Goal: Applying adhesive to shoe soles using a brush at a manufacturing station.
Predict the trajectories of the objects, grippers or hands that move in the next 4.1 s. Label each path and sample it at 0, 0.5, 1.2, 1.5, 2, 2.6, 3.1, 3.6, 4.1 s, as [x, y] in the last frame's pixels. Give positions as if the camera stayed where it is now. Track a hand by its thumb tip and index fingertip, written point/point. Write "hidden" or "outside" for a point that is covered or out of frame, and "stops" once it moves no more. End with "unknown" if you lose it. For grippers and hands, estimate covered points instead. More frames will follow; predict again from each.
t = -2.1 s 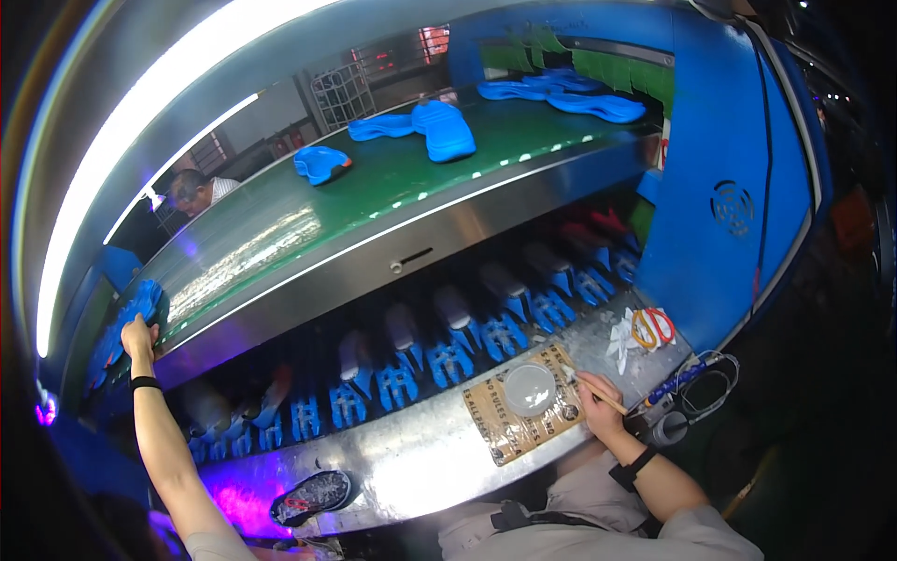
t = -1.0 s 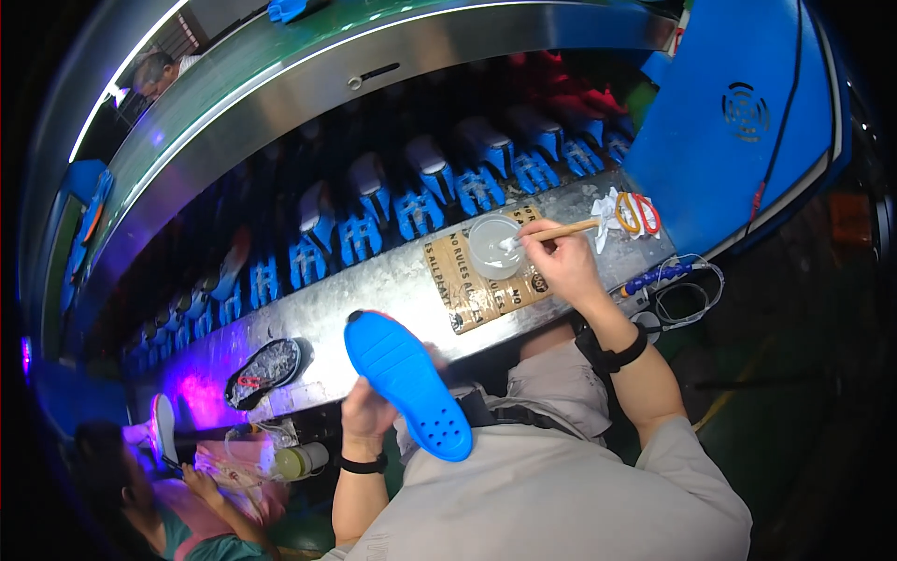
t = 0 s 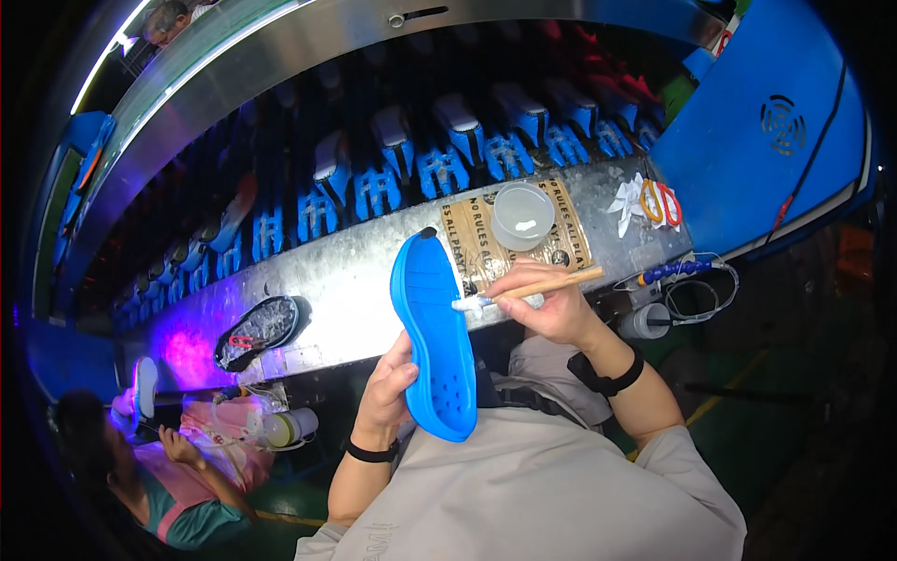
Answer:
wooden-handled glue brush: [530, 289] [525, 294] [530, 325] [596, 243] [590, 238] [589, 236] [589, 234] [590, 239] [586, 243]
blue shoe sole with orange trim: [433, 337] [426, 330] [396, 320] [350, 322] [386, 304] outside stops
left hand: [417, 367]/[434, 317] [412, 372]/[428, 316] [382, 357]/[398, 306] [324, 345]/[364, 316] [350, 318]/[402, 296] outside [126, 139]/[101, 140] [97, 192]/[90, 194] [99, 192]/[95, 193]
right hand: [500, 302]/[496, 295] [495, 307]/[489, 298] [499, 349]/[490, 341] [577, 237]/[570, 216] [578, 226]/[577, 215] [578, 228]/[576, 216] [579, 228]/[577, 217] [578, 232]/[576, 221] [572, 233]/[571, 221]

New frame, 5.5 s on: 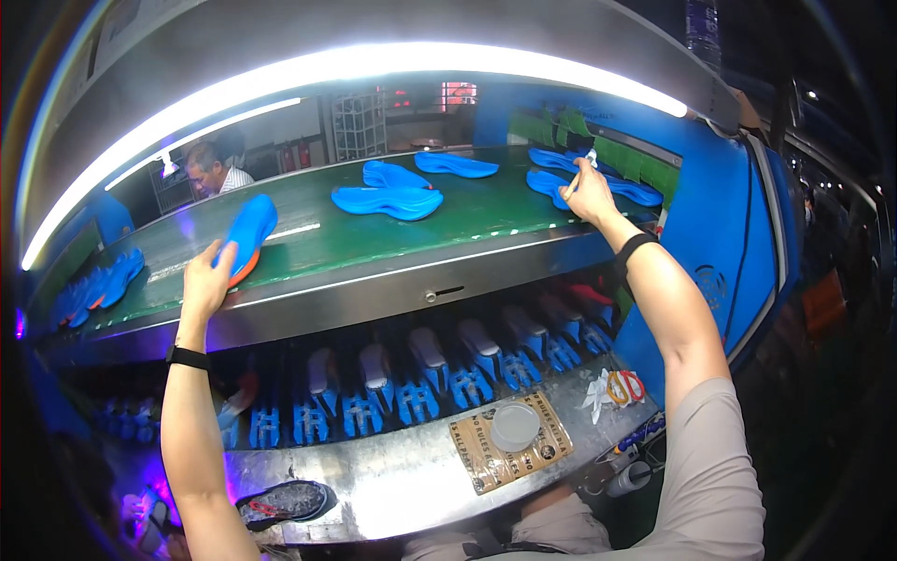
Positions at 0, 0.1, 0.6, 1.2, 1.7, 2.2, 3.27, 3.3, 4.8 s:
wooden-handled glue brush: [580, 171] [594, 174] [616, 363] [551, 406] [538, 457] [516, 470] [516, 493] [516, 496] [581, 436]
blue shoe sole with orange trim: [247, 240] [250, 241] [249, 246] [433, 496] [442, 487] [446, 491] [419, 483] [419, 483] [347, 284]
blue shoe sole: [552, 187] [578, 198] stops
left hand: [238, 259]/[219, 250] [223, 248]/[207, 256] [222, 300]/[221, 282] [398, 522]/[434, 509] [463, 538]/[450, 492] [469, 541]/[455, 494] [458, 544]/[440, 495] [457, 544]/[439, 495] [303, 366]/[370, 329]
right hand: [563, 189]/[578, 164] [577, 186]/[589, 161] [597, 361]/[588, 353] [534, 414]/[533, 416] [518, 462]/[511, 454] [495, 475]/[487, 466] [492, 499]/[485, 490] [492, 501]/[485, 493] [571, 432]/[568, 422]

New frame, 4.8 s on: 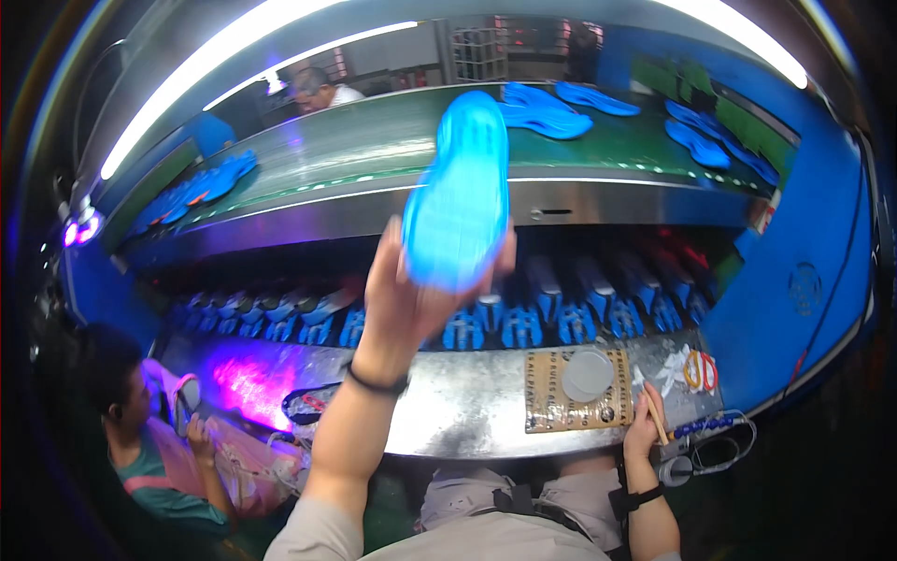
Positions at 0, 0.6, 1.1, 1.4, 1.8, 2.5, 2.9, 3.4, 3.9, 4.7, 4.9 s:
wooden-handled glue brush: [652, 407] [640, 412] [634, 414] [634, 413] [652, 391] [627, 381] [580, 408] [580, 410] [576, 430] [617, 416] [637, 413]
blue shoe sole with orange trim: [460, 194] [441, 101] stops
blue shoe sole with orange trim: [228, 175] [228, 175] [225, 176] [241, 184] [475, 435] [488, 442] [497, 446] [496, 447] [486, 435] [456, 415] [460, 363]
left hand: [403, 235]/[477, 223] [277, 173]/[246, 163] [217, 193]/[210, 202] [199, 210]/[194, 222] [409, 365]/[418, 355] [473, 460]/[487, 431] [483, 465]/[498, 434] [482, 465]/[499, 436] [474, 463]/[490, 427] [435, 416]/[479, 415] [411, 355]/[479, 366]
right hand: [644, 399]/[644, 387] [632, 404]/[633, 393] [627, 408]/[629, 394] [626, 403]/[628, 392] [637, 384]/[637, 375] [614, 376]/[614, 370] [559, 413]/[555, 400] [556, 418]/[553, 409] [548, 442]/[544, 434] [593, 425]/[587, 416] [626, 410]/[619, 400]

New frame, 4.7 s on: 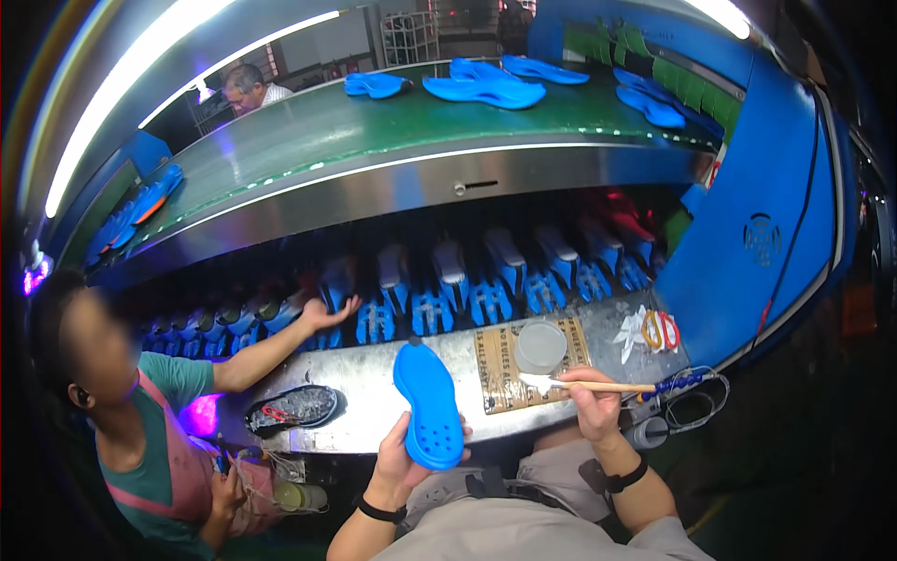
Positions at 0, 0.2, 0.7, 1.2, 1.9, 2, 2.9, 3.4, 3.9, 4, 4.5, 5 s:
wooden-handled glue brush: [589, 386] [608, 379] [617, 376] [608, 381] [595, 382] [596, 380] [587, 341] [529, 382] [511, 404] [511, 409] [517, 428] [517, 427]
blue shoe sole with orange trim: [428, 404] [422, 352] [365, 112] stops
blue shoe sole with orange trim: [157, 194] [157, 194] [157, 194] [157, 194] [168, 205] [177, 206] [386, 398] [418, 398] [430, 404] [425, 403] [408, 393] [402, 388]
left hand: [406, 409]/[449, 401] [372, 354]/[442, 355] [290, 168]/[300, 159] [154, 225]/[143, 222] [161, 193]/[159, 209] [171, 207]/[168, 219] [364, 415]/[404, 396] [428, 451]/[433, 404] [438, 461]/[442, 408] [435, 460]/[441, 407] [421, 454]/[422, 398] [420, 459]/[418, 401]
right hand: [566, 397]/[558, 389] [596, 378]/[588, 369] [606, 372]/[604, 359] [601, 372]/[601, 361] [586, 374]/[587, 361] [587, 371]/[586, 360] [563, 342]/[561, 337] [509, 384]/[504, 373] [485, 409]/[482, 400] [486, 416]/[482, 407] [489, 440]/[488, 433] [488, 439]/[485, 432]

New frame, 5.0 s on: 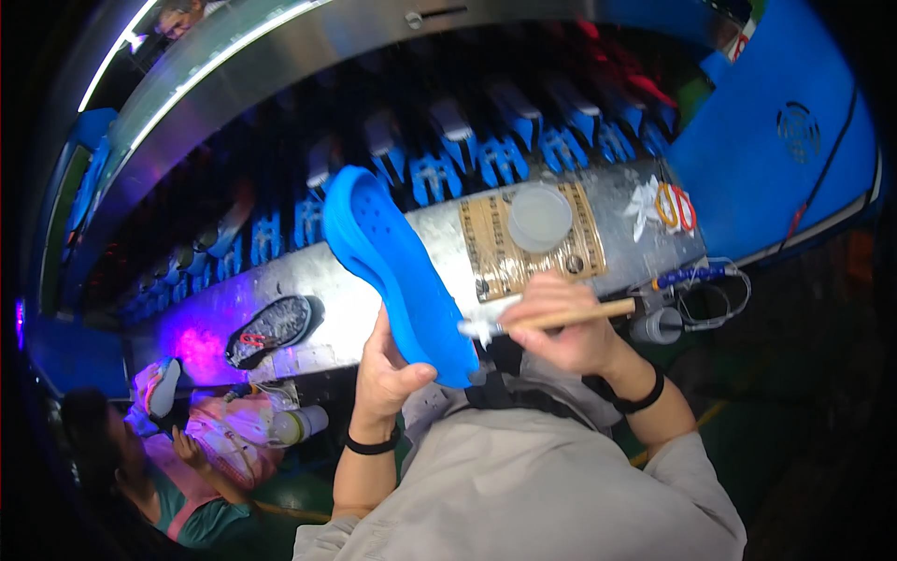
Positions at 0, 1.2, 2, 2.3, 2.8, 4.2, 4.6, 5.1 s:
wooden-handled glue brush: [549, 318] [628, 264] [608, 265] [620, 253] [578, 203] [529, 277] [527, 318] [530, 344]
blue shoe sole with orange trim: [401, 276] outside stops
blue shoe sole with orange trim: hidden [80, 183] [91, 175] [175, 225] [435, 380] [436, 352] [425, 341] [420, 335]
left hand: [435, 373]/[422, 292] [117, 137]/[99, 145] [81, 200]/[81, 218] [116, 225]/[110, 215] [398, 362]/[453, 334] [419, 385]/[438, 331] [412, 381]/[428, 324] [403, 372]/[417, 320]
right hand: [515, 335]/[511, 326] [617, 257]/[615, 240] [599, 257]/[598, 239] [603, 242]/[602, 228] [558, 212]/[559, 210] [499, 287]/[490, 273] [497, 335]/[490, 325] [500, 362]/[493, 356]

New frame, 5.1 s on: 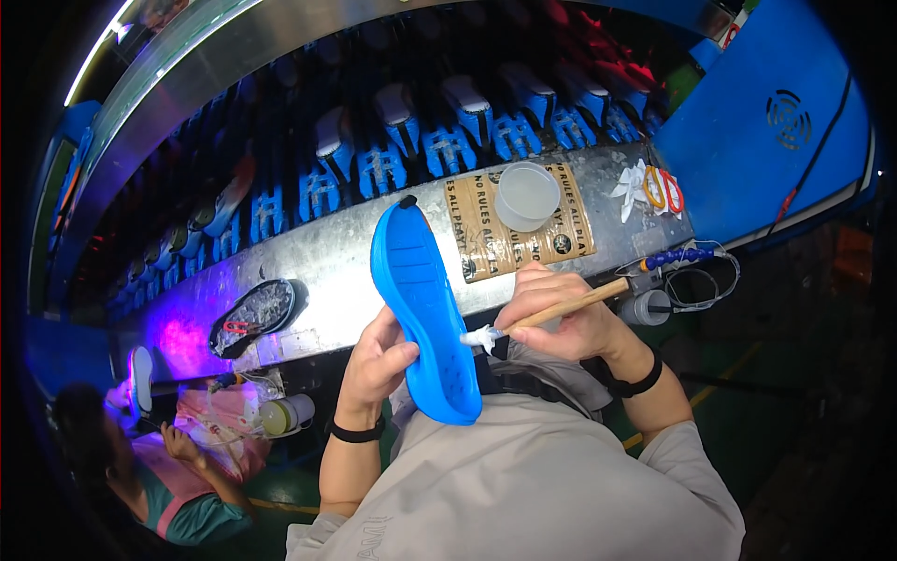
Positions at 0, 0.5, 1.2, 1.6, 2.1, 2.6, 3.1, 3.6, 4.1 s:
wooden-handled glue brush: [547, 313] [616, 214] [601, 210] [593, 202] [588, 193] [584, 197] [586, 204] stops
blue shoe sole with orange trim: [425, 311] [372, 266] outside stops
left hand: [414, 347]/[424, 294] [332, 287]/[384, 267] [417, 164]/[455, 163] [482, 341]/[471, 336] [469, 360]/[464, 357] [484, 362]/[478, 361] [467, 356]/[463, 356] [470, 365]/[467, 363] [483, 365]/[485, 365]
right hand: [517, 333]/[510, 327] [603, 203]/[600, 188] [596, 203]/[595, 192] [589, 200]/[588, 187] [585, 191]/[583, 176] [584, 195]/[584, 181] [579, 203]/[583, 190] stops

